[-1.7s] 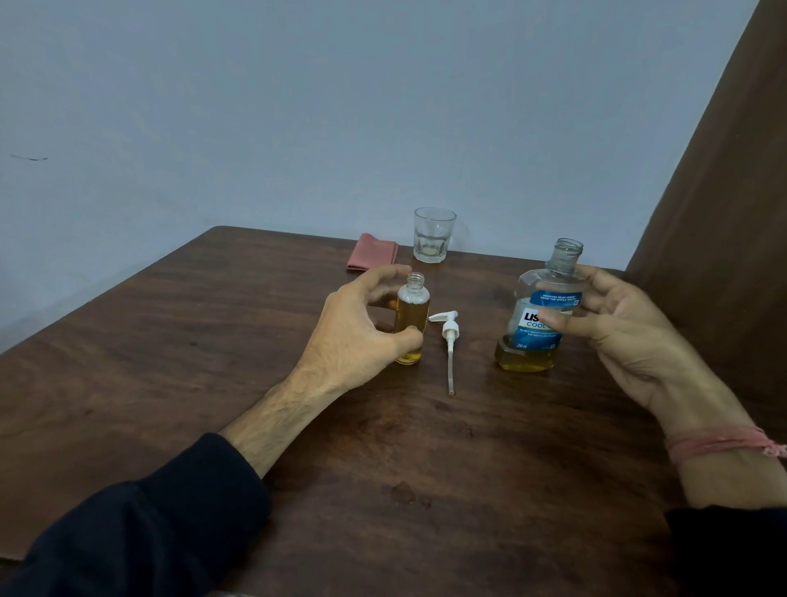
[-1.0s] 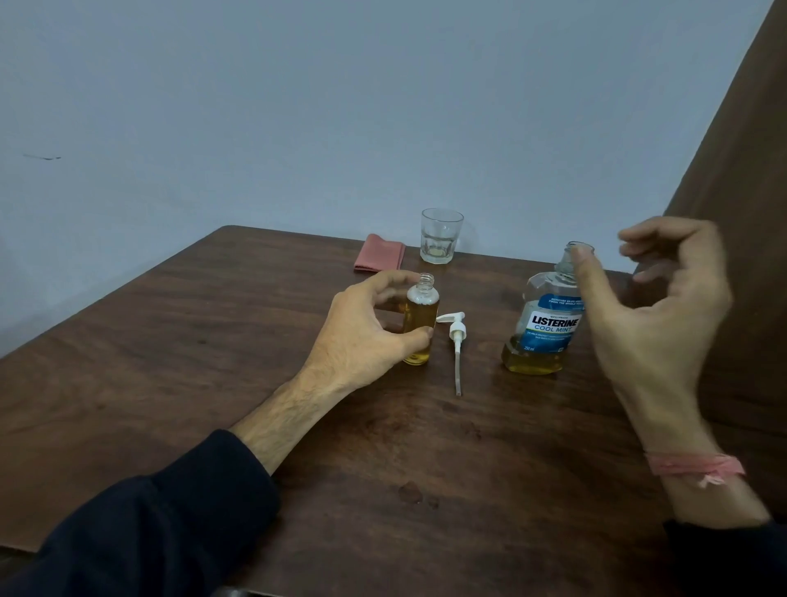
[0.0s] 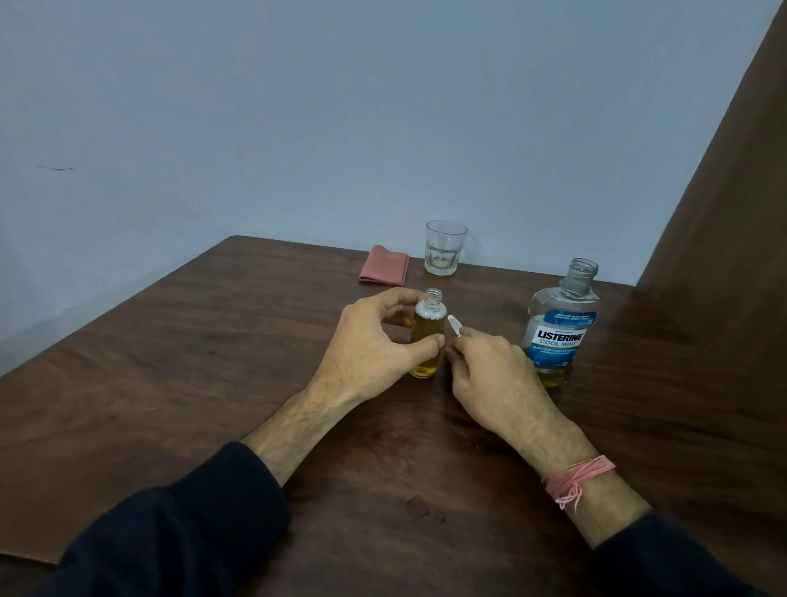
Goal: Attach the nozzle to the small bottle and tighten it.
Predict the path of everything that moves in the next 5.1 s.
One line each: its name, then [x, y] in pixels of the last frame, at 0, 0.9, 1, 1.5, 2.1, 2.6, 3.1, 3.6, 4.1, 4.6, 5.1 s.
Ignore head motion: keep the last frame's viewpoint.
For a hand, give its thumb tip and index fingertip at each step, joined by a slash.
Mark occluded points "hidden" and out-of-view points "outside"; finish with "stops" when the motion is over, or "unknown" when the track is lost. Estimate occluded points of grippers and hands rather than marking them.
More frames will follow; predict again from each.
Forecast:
white pump nozzle with tube: [457, 327] [457, 203] [457, 187] [448, 193] [438, 248] [433, 286] [429, 280] [427, 285] [432, 274] [431, 284] [431, 282]
right hand: [449, 354]/[453, 358] [444, 220]/[469, 159] [446, 203]/[461, 146] [440, 210]/[447, 162] [433, 275]/[436, 226] [433, 308]/[417, 285] [407, 296]/[438, 300] [426, 295]/[406, 263] [410, 294]/[423, 278] [409, 318]/[407, 276] [409, 304]/[437, 292]

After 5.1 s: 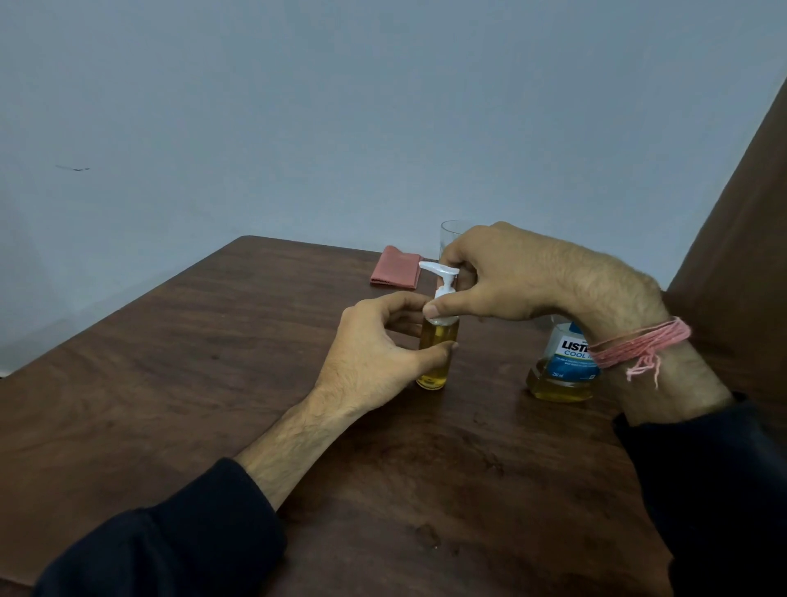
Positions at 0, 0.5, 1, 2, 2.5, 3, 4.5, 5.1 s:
left hand: [452, 346]/[439, 310] [454, 346]/[438, 309] [454, 344]/[438, 308] [454, 345]/[437, 308] [453, 345]/[438, 308] [454, 346]/[439, 310] [458, 345]/[432, 289] [432, 336]/[386, 235]
right hand: [421, 311]/[451, 297] [439, 306]/[418, 274] [408, 270]/[472, 299] [442, 317]/[404, 279] [449, 300]/[431, 265] [448, 304]/[425, 281] [432, 316]/[438, 290] [446, 314]/[427, 276]

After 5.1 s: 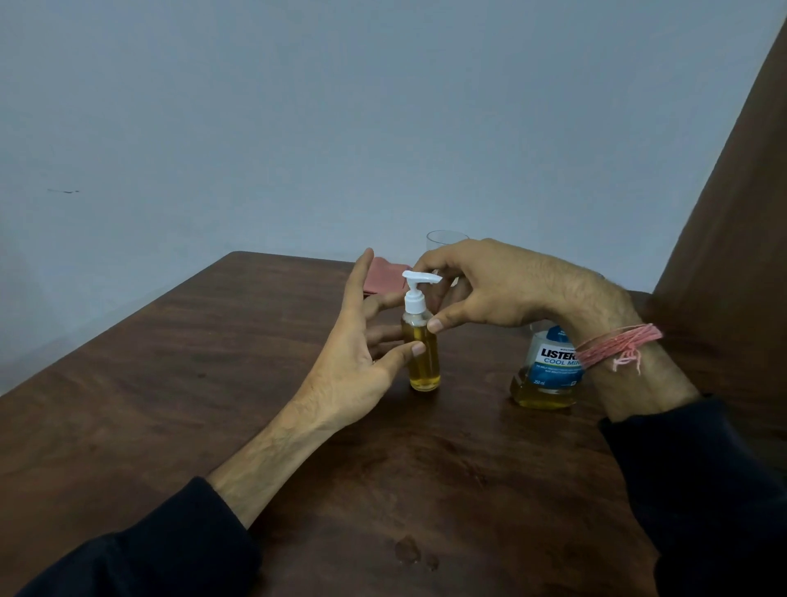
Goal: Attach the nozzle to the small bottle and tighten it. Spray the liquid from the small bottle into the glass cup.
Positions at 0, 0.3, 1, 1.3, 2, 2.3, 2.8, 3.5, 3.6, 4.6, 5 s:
small clear bottle of yellow liquid: [421, 348] [435, 355] [464, 342] [460, 344] [456, 340] [441, 340] [431, 353] [425, 359] stops
white pump nozzle with tube: [414, 298] [436, 307] [478, 289] [467, 291] [460, 290] [431, 290] [424, 302] [405, 323] [408, 324] [400, 326] [407, 323]
clear drinking glass: [445, 245] [445, 245] [445, 245] [448, 253] [410, 273] [340, 298] [330, 360] [336, 355] [334, 357] [350, 365] [347, 356]
left hand: [414, 348]/[365, 249] [425, 359]/[393, 258] [454, 272]/[415, 244] [456, 260]/[426, 240] [430, 282]/[396, 259] [370, 306]/[339, 273] [370, 375]/[353, 328] [373, 386]/[355, 326] [373, 386]/[356, 325] [387, 399]/[375, 336] [379, 388]/[368, 313]
right hand: [425, 326]/[407, 288] [427, 338]/[416, 314] [439, 316]/[478, 288] [441, 315]/[483, 287] [423, 308]/[459, 295] [399, 298]/[431, 287] [400, 352]/[428, 283] [413, 373]/[375, 291] [417, 373]/[383, 295] [413, 371]/[373, 291] [413, 366]/[382, 284]

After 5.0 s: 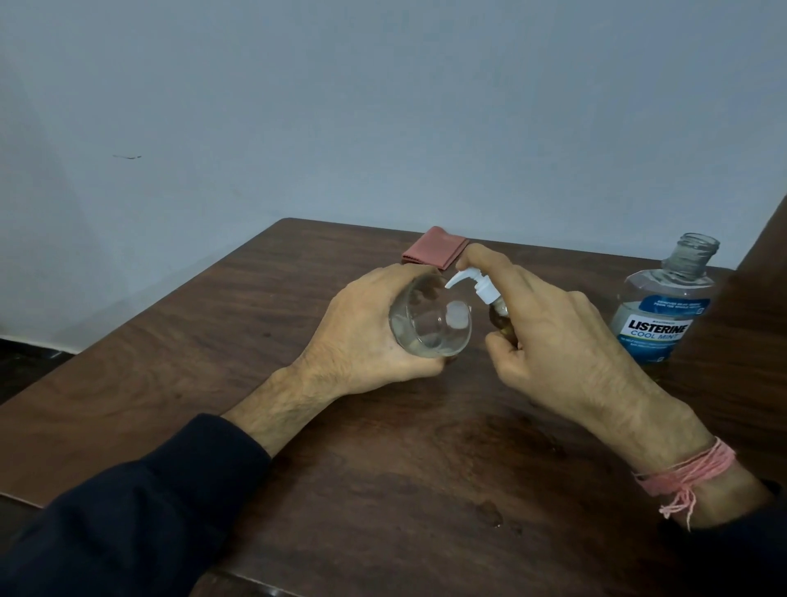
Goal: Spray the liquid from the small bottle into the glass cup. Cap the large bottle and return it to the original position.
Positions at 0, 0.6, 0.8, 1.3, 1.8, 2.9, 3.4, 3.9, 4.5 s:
small clear bottle of yellow liquid: [502, 319] [503, 318] [501, 320] [508, 317] [516, 327] [524, 308] [523, 302] [530, 306] [546, 283]
white pump nozzle with tube: [484, 287] [485, 287] [485, 289] [501, 272] [516, 268] [539, 259] [536, 254] [545, 256] [559, 238]
clear drinking glass: [429, 316] [431, 316] [430, 314] [427, 323] [423, 328] [490, 240] [502, 223] stops
left hand: [448, 353]/[437, 276] [454, 356]/[441, 277] [459, 356]/[440, 277] [468, 349]/[434, 284] [470, 348]/[424, 277] [505, 245]/[476, 203] [515, 234]/[485, 199] [485, 306]/[505, 266] [546, 287]/[542, 261]
right hand: [486, 332]/[461, 244] [487, 331]/[464, 244] [487, 330]/[465, 243] [485, 328]/[491, 232] [491, 310]/[511, 229] [509, 310]/[523, 222] [502, 307]/[534, 210] [539, 270]/[531, 220] [567, 232]/[559, 212]

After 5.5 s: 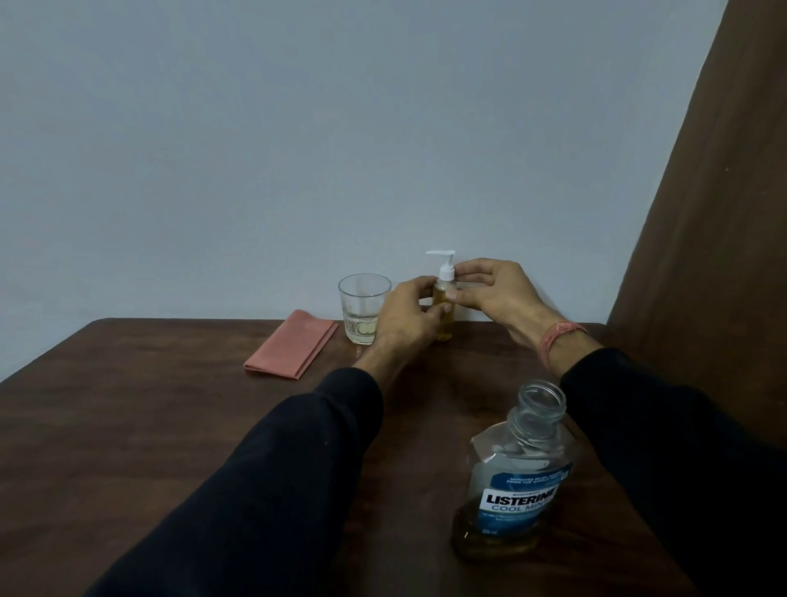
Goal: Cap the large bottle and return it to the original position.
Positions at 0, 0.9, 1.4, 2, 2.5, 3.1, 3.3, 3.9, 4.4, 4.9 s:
large Listerine bottle: [516, 485] [516, 485] [508, 499] [468, 468] [436, 485] [430, 494] [429, 490] [423, 494] [411, 506] [410, 514]
translucent plastic bottle cap: [291, 483] [291, 483] [312, 518] [381, 532] [349, 464] [435, 380] [439, 403] [427, 420] [417, 422] [416, 416]
left hand: [445, 306]/[441, 285] [381, 416]/[372, 385] [328, 529]/[336, 472] [403, 564]/[386, 513] [363, 475]/[332, 425] [445, 381]/[422, 334] [435, 405]/[434, 365] [432, 421]/[424, 388] [426, 435]/[407, 382] [408, 431]/[407, 384]
right hand: [447, 301]/[452, 277] [563, 335]/[500, 366] [508, 525]/[515, 445] [462, 476]/[482, 426] [432, 501]/[441, 434] [424, 506]/[434, 429] [424, 499]/[432, 429] [420, 505]/[422, 434] [413, 517]/[414, 442] [409, 523]/[409, 439]

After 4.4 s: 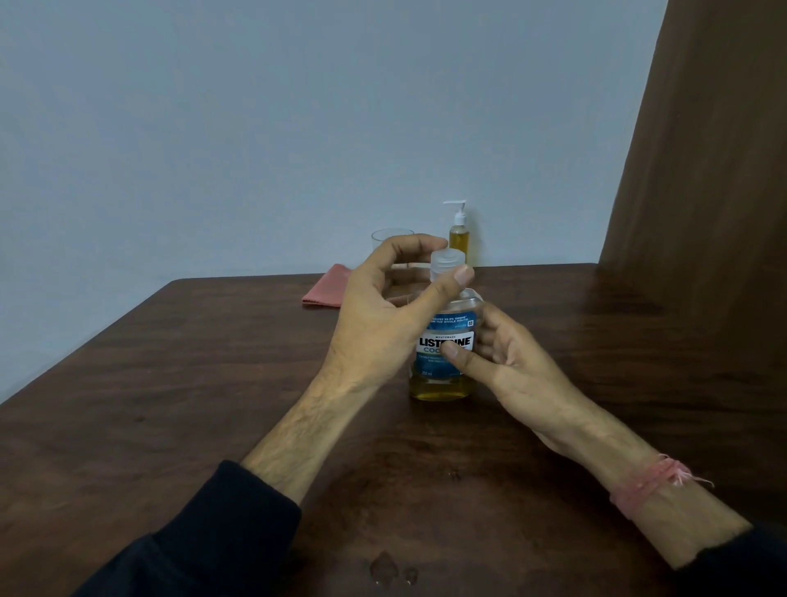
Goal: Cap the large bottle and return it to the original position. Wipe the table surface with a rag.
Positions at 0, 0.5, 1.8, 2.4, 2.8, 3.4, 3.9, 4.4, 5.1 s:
large Listerine bottle: [445, 338] [445, 340] [443, 343] [442, 342] [453, 337] [519, 265] [521, 238] [521, 233] [515, 225]
translucent plastic bottle cap: [448, 263] [446, 265] [444, 266] [445, 270] [458, 266] [526, 212] [527, 194] [526, 191] [522, 184]
left hand: [454, 272]/[439, 248] [442, 277]/[439, 254] [448, 286]/[434, 265] [449, 333]/[440, 283] [435, 367]/[427, 336] [502, 295]/[490, 277] [507, 262]/[495, 251] [505, 262]/[489, 245] [433, 305]/[418, 293]
right hand: [446, 346]/[444, 303] [445, 345]/[440, 299] [445, 348]/[438, 306] [448, 354]/[442, 309] [451, 381]/[455, 331] [512, 298]/[522, 274] [518, 268]/[526, 248] [515, 264]/[528, 245] [461, 291]/[467, 281]

